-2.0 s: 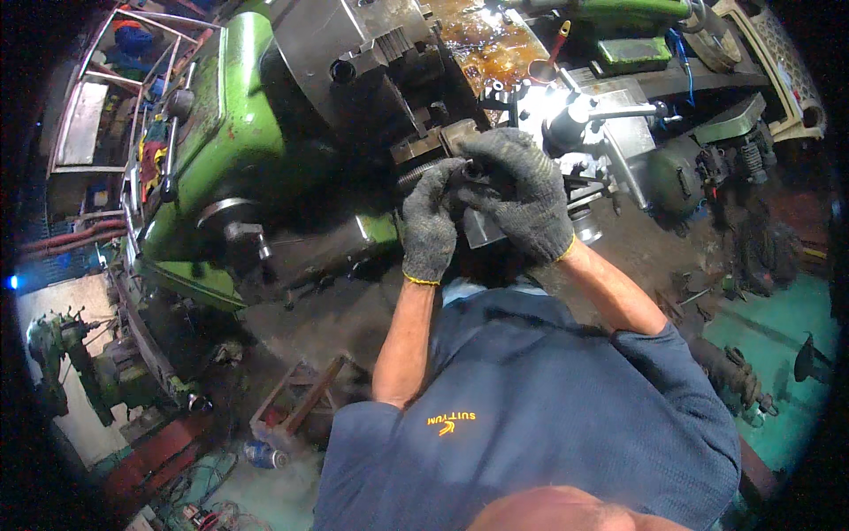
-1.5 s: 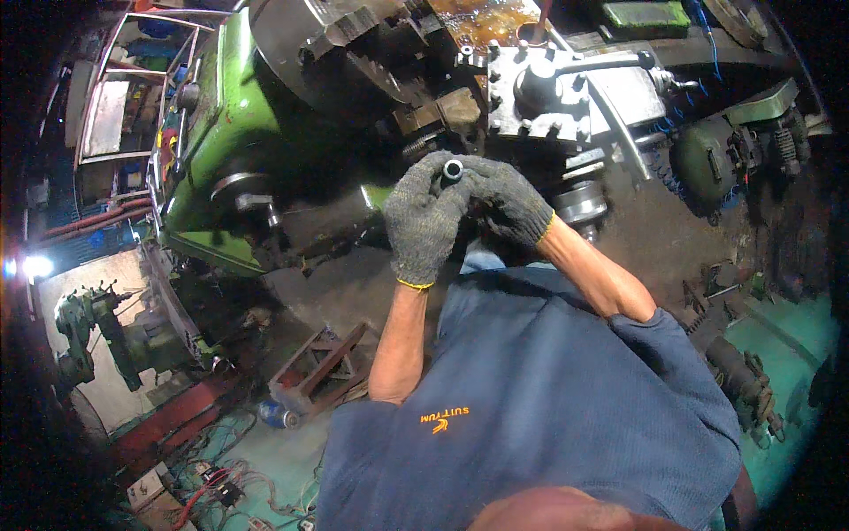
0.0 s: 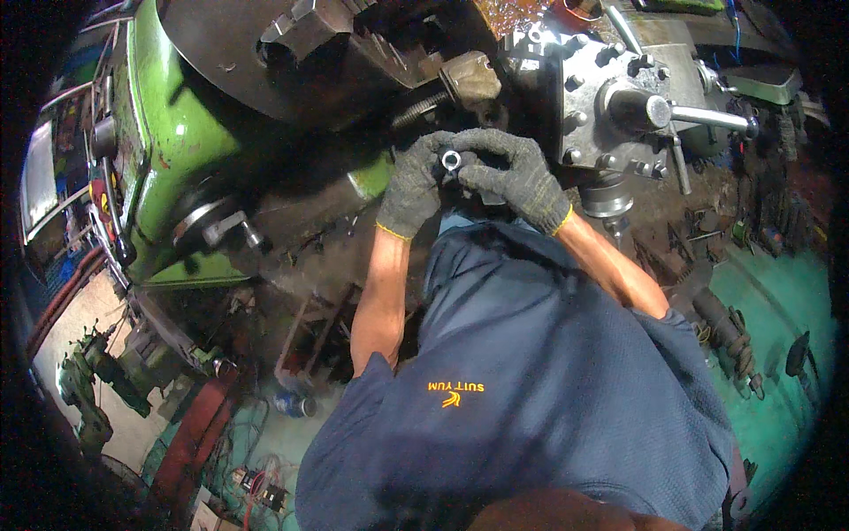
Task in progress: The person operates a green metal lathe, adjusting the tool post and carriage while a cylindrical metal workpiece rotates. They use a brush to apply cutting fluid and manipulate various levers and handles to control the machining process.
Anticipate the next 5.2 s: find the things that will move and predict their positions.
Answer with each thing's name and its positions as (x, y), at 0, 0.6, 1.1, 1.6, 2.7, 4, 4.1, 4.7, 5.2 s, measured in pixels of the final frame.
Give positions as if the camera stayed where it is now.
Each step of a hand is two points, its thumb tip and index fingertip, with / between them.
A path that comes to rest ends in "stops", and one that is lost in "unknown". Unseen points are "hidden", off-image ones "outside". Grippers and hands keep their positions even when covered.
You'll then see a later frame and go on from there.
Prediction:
small cylindrical metal workpiece: (451, 161) (449, 34) outside outside outside hidden hidden hidden hidden
left hand: (455, 167)/(462, 144) (439, 54)/(422, 13) unknown
right hand: (464, 178)/(454, 145) (524, 36)/(505, 18) outside outside outside outside outside outside outside

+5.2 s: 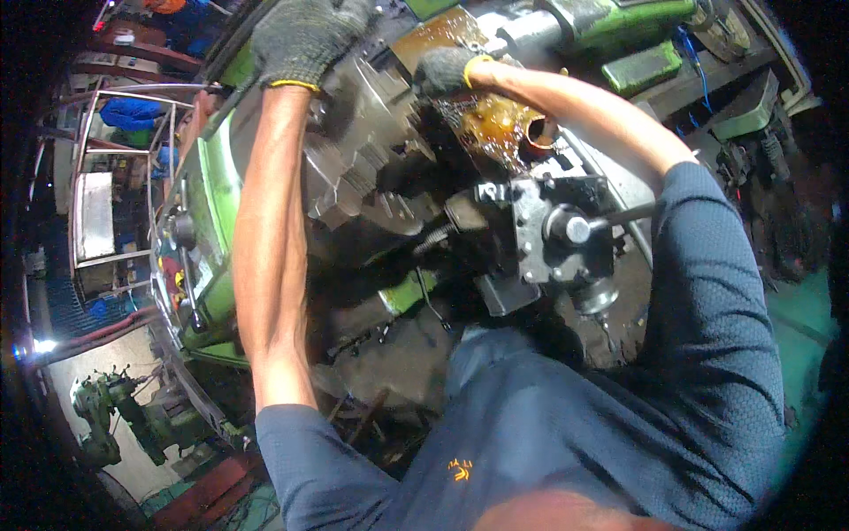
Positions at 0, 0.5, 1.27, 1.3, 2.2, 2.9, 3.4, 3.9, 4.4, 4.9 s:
T-handle chuck key: (256, 80) (279, 61) (346, 139) (343, 144) (345, 145) (315, 66) (327, 54) (325, 46) (324, 38) (297, 77)
long steel pipe: (614, 196) (614, 196) (558, 79) (552, 78) (480, 48) (527, 24) (524, 17) (568, 97) (530, 42) (636, 149)
round steel lathe chuck: (356, 153) (356, 153) (356, 153) (356, 153) (356, 153) (366, 168) (366, 164) (354, 188) (357, 168) (341, 159)
left hand: outside/(338, 4) (302, 60)/(276, 66) (365, 142)/(327, 158) (370, 141)/(332, 158) (364, 147)/(338, 145) (353, 74)/(333, 62) (347, 63)/(338, 47) (330, 59)/(331, 51) (332, 48)/(322, 36) (306, 84)/(296, 72)
right hand: (429, 88)/(429, 83) (646, 202)/(655, 193) (624, 117)/(643, 111) (620, 112)/(639, 104) (550, 35)/(549, 6) (599, 56)/(620, 49) (611, 55)/(621, 48) (597, 152)/(616, 133) (622, 105)/(646, 110) (650, 204)/(658, 210)

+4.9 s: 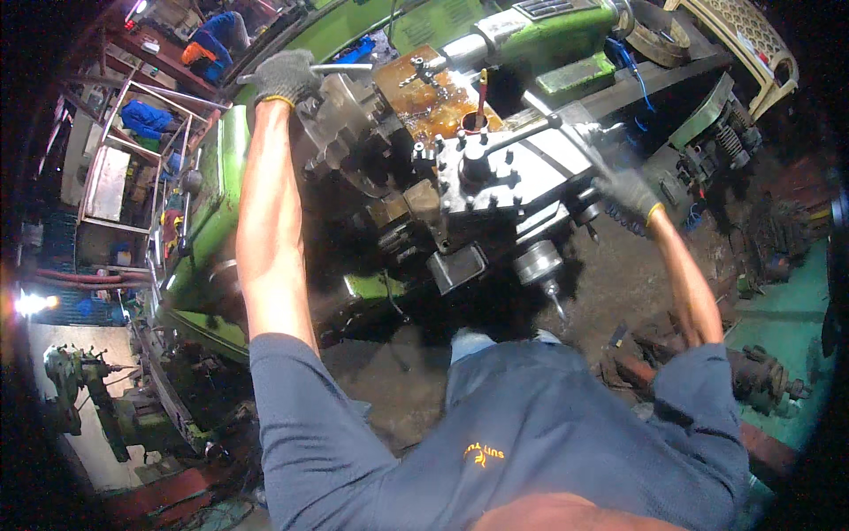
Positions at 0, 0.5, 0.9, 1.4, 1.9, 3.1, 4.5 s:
T-handle chuck key: (308, 70) (306, 194) (331, 311) hidden hidden hidden hidden
long steel pipe: (576, 139) (556, 179) (546, 183) (541, 176) (536, 168) (534, 177) (534, 177)
steel lever with black knob: (191, 214) (191, 214) (191, 214) (191, 214) (188, 202) (201, 188) hidden
left hand: (312, 75)/(308, 67) (313, 189)/(302, 198) (336, 312)/(328, 313) (310, 285)/(299, 283) (194, 218)/(201, 210) (216, 188)/(220, 192) (412, 324)/(414, 328)
right hand: (591, 182)/(604, 192) (581, 207)/(581, 216) (573, 192)/(571, 202) (583, 196)/(581, 200) (564, 195)/(562, 205) (306, 182)/(304, 156) (640, 273)/(638, 264)

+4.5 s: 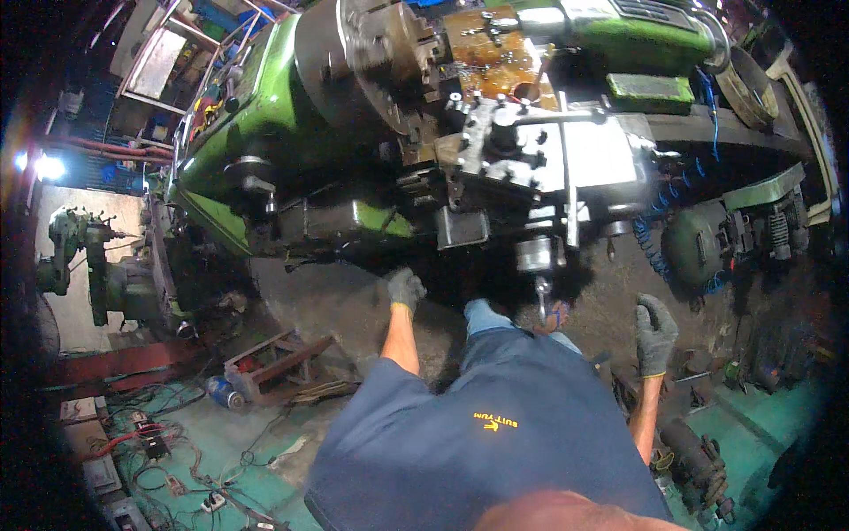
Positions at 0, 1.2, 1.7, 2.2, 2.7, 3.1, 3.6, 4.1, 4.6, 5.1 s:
red-handled brush: (543, 66) (543, 66) (536, 70) (554, 64) (557, 67) (501, 18) (497, 21) (483, 24) (468, 31) (464, 32)
left hand: (408, 269)/(409, 273) (492, 140)/(484, 131) (497, 136)/(482, 132) (495, 138)/(483, 136) (505, 127)/(496, 128) (504, 127)/(494, 128) (504, 129)/(494, 130) (506, 133)/(497, 132) stops
right hand: (642, 309)/(644, 300) (688, 138)/(685, 135) (527, 83)/(523, 78) (544, 72)/(540, 67) (559, 65)/(555, 62) (508, 17)/(506, 15) (501, 28)/(502, 23) (489, 36)/(486, 29) (474, 40)/(470, 34) (469, 43)/(464, 37)

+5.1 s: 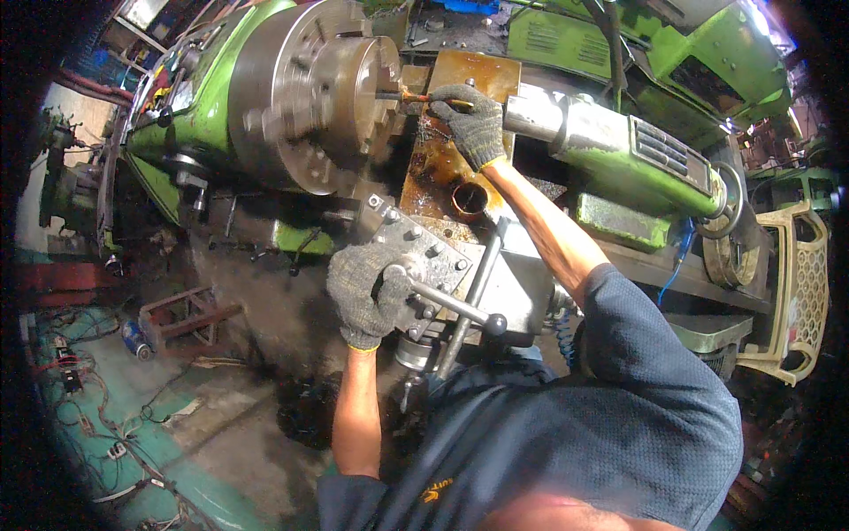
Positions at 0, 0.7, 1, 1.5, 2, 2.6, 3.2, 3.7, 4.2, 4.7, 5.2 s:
red-handled brush: (430, 98) (490, 132) (507, 184) (506, 195) stops
left hand: (403, 270)/(400, 261) (402, 264)/(399, 257) (399, 263)/(396, 254) (399, 285)/(378, 256) (374, 294)/(363, 274) (394, 316)/(384, 298) (404, 323)/(392, 303) (413, 324)/(399, 304) (420, 297)/(404, 275) (432, 277)/(407, 237) (429, 281)/(398, 243)
right hand: (435, 107)/(433, 98) (467, 134)/(471, 127) (494, 184)/(498, 172) (674, 251)/(681, 232) (670, 230)/(673, 233) (670, 247)/(673, 250) (668, 257)/(671, 260) (667, 256)/(670, 260) (661, 233)/(663, 236) (608, 254)/(619, 244) (513, 281)/(521, 270)

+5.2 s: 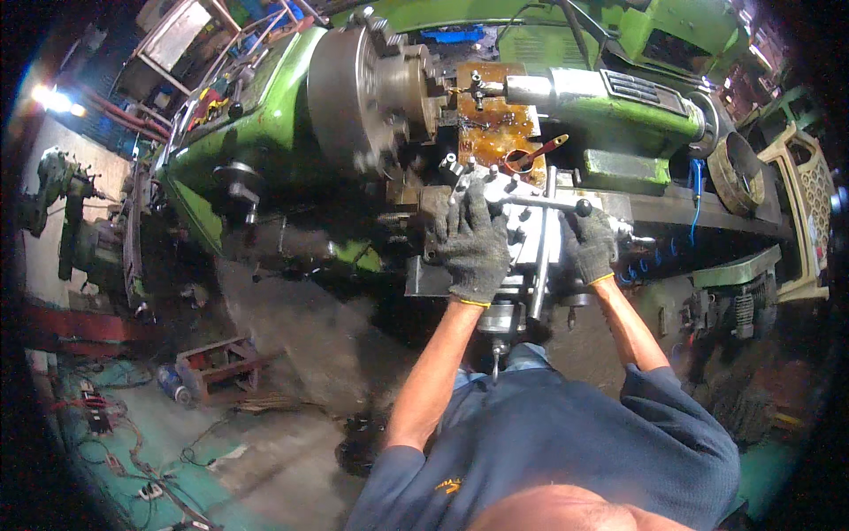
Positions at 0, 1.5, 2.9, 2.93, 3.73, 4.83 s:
left hand: (503, 219)/(476, 181) (251, 88)/(256, 85) stops
right hand: (566, 221)/(571, 208) (580, 221)/(585, 217) stops

